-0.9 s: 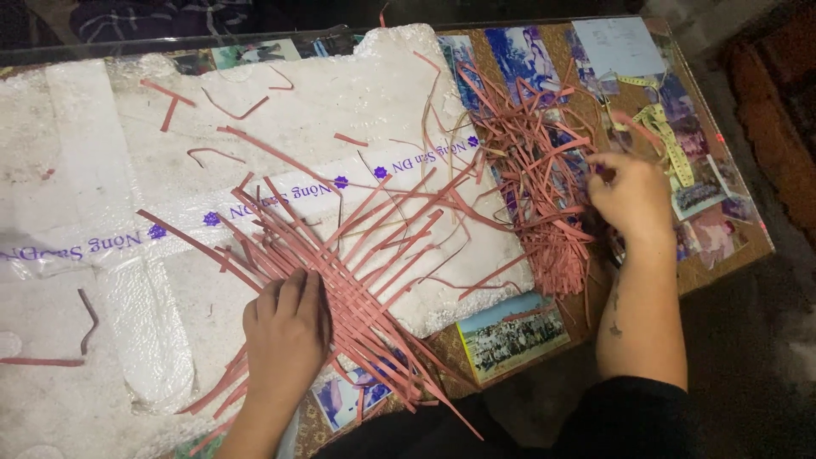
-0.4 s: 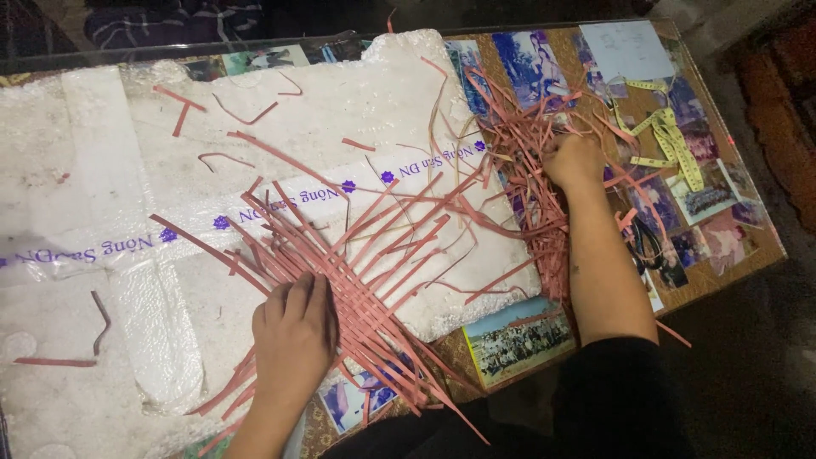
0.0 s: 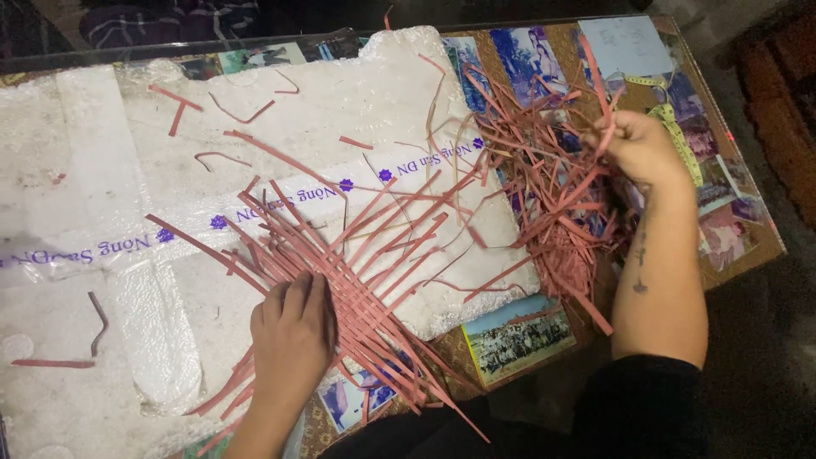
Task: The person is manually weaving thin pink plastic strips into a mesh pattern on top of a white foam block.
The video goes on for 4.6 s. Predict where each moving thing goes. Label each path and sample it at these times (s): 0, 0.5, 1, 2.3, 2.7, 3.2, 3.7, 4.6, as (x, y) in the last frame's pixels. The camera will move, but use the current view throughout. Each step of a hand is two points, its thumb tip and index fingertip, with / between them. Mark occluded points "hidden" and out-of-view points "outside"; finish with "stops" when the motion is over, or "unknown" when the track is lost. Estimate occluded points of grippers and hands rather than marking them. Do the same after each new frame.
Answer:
long pink plastic strip: (606, 125) (611, 71) (533, 214) (427, 279) (374, 293) (364, 313) (444, 306) (622, 177)
left hand: (327, 311)/(318, 274) (330, 309)/(319, 274) (326, 307)/(317, 275) (309, 372)/(329, 379) (227, 362)/(244, 348) (310, 355)/(332, 341) (352, 389)/(359, 383) (318, 314)/(312, 291)
right hand: (595, 140)/(590, 134) (647, 94)/(643, 80) (515, 217)/(513, 217) (528, 226)/(502, 203) (486, 244)/(464, 254) (387, 327)/(368, 305) (515, 208)/(497, 202) (600, 230)/(585, 216)

